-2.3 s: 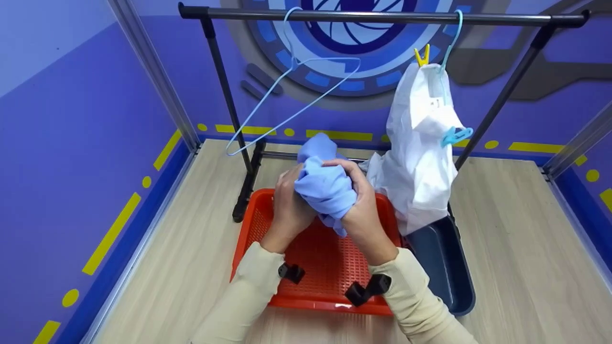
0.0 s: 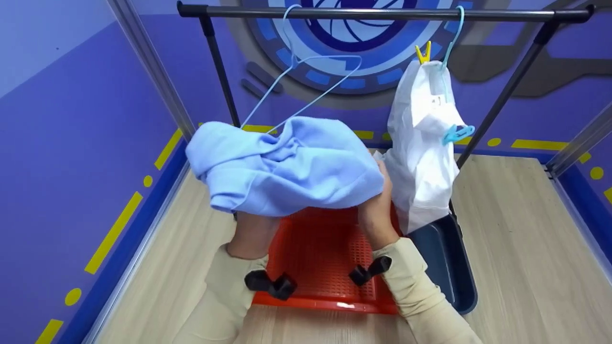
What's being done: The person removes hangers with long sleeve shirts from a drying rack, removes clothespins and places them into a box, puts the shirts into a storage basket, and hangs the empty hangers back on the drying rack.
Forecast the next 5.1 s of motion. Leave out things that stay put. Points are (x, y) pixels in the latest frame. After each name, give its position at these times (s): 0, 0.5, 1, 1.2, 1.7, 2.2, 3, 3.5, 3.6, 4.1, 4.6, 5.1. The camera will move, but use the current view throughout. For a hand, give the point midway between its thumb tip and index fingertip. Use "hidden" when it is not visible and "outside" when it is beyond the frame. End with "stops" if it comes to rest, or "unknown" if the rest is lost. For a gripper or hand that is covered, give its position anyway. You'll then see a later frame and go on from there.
light blue shirt: (287, 169) (298, 176) (313, 202) (317, 214) (321, 235) (324, 238) (322, 240) stops
right hand: (368, 163) (383, 165) (373, 192) (374, 203) (373, 220) (381, 222) (371, 223) (367, 216) (364, 214) (355, 213) (355, 213) (348, 220)

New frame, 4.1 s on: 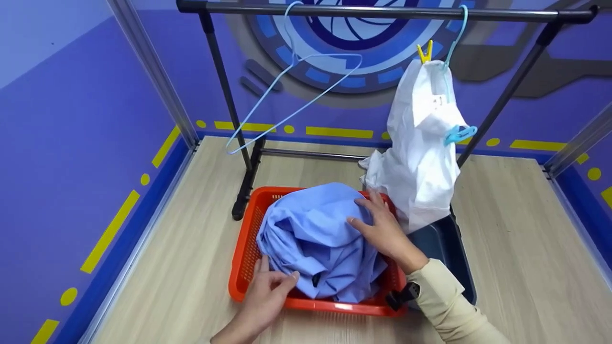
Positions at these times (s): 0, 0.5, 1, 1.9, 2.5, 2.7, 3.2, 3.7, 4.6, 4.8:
light blue shirt: (320, 241) (321, 241) (322, 242) (321, 251) (321, 249) (319, 246) (317, 244) (317, 233) (318, 226) (317, 222)
red plastic basket: (318, 252) (318, 252) (318, 252) (318, 252) (318, 252) (318, 252) (316, 251) (315, 239) stops
left hand: (303, 281) (301, 271) (305, 219) (300, 231) (327, 265) (336, 295) (337, 288) (331, 275) (336, 257) (344, 241)
right hand: (356, 213) (355, 213) (347, 219) (347, 244) (347, 238) (347, 238) (352, 239) (360, 242) stops

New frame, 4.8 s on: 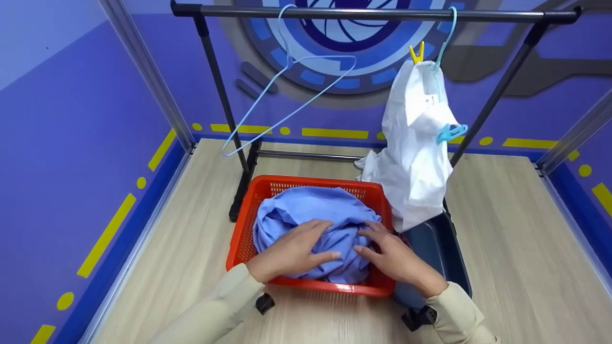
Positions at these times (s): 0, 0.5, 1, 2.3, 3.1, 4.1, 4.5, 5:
light blue shirt: (314, 222) (312, 253) stops
white shirt: (416, 145) (416, 145) (416, 145) (412, 131) (411, 126) (406, 134) (401, 133) (394, 134)
turquoise hanger: (437, 65) (437, 65) (437, 65) (434, 65) (427, 57) (419, 53) stops
yellow clothespin: (417, 54) (417, 54) (417, 54) (416, 54) (416, 45) (419, 36) (417, 30) (420, 30)
blue clothespin: (452, 133) (452, 133) (452, 133) (438, 131) (424, 124) (399, 123) (387, 119) (378, 129)
left hand: (341, 241) (377, 196) (425, 162) (436, 147) (429, 144) (403, 139) (390, 135) (378, 138)
right hand: (358, 243) (361, 246) (370, 255) (381, 252) (381, 256) (386, 252) stops

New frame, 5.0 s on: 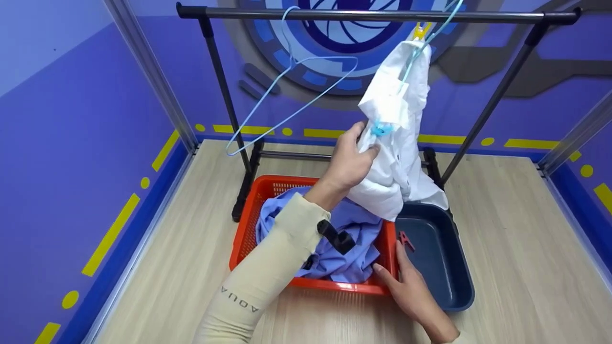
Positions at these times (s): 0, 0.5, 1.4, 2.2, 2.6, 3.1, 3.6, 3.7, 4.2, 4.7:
white shirt: (396, 134) (391, 137) (391, 147) (395, 160) (400, 164) (400, 170) (401, 176) stops
turquoise hanger: (417, 55) (422, 72) (421, 116) (427, 159) (428, 180) (427, 198) (426, 215) stops
yellow clothespin: (422, 32) (427, 41) (432, 71) (450, 108) (458, 130) (462, 151) (464, 171) (463, 171) (460, 170) (458, 171)
blue clothespin: (381, 129) (375, 149) (365, 186) (358, 214) (350, 226) (346, 234) (342, 241) stops
left hand: (380, 138) (365, 148) (352, 174) (355, 196) (351, 205) (348, 211) (344, 218) stops
right hand: (390, 253) (390, 253) (434, 221) (470, 206) (481, 202) (493, 188) (484, 183) (482, 183) (474, 182) (477, 185)

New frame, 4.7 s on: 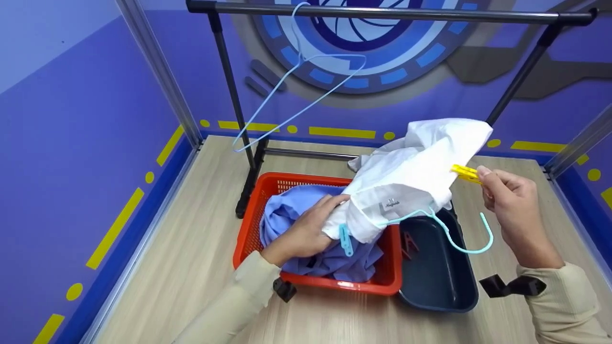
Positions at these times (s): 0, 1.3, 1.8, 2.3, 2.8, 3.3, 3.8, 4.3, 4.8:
white shirt: (406, 177) (395, 172) (389, 172) (385, 172) stops
turquoise hanger: (429, 214) (422, 184) (415, 173) (408, 160) (397, 146) (398, 142) stops
yellow clothespin: (466, 173) (454, 196) (439, 213) (420, 236) (414, 270) (410, 285) stops
blue clothespin: (345, 240) (349, 230) (350, 224) (350, 216) (348, 206) (351, 204) (354, 203) stops
left hand: (346, 217) (347, 211) (344, 209) (344, 204) (340, 198) (342, 197) (346, 196) stops
right hand: (485, 187) (467, 209) (451, 222) (433, 243) (427, 269) (421, 283) (421, 271) (419, 241) (407, 235)

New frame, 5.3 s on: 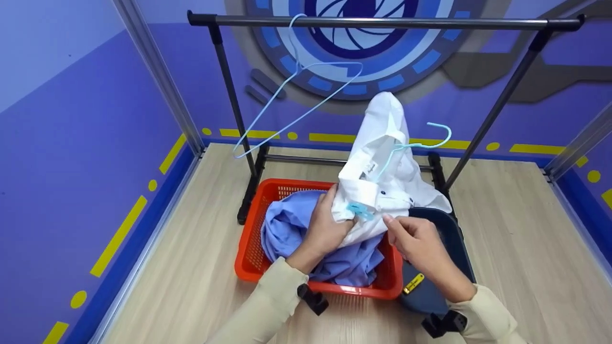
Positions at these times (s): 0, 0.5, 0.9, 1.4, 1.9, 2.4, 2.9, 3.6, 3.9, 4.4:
blue clothespin: (360, 210) (361, 210) (360, 212) (358, 212) (359, 212) (368, 210) (392, 211) (416, 223) (423, 228) (426, 238)
right hand: (389, 234) (377, 231) (374, 228) (374, 228) (377, 228) (387, 228) (409, 229) (427, 237) (429, 240) (427, 249)

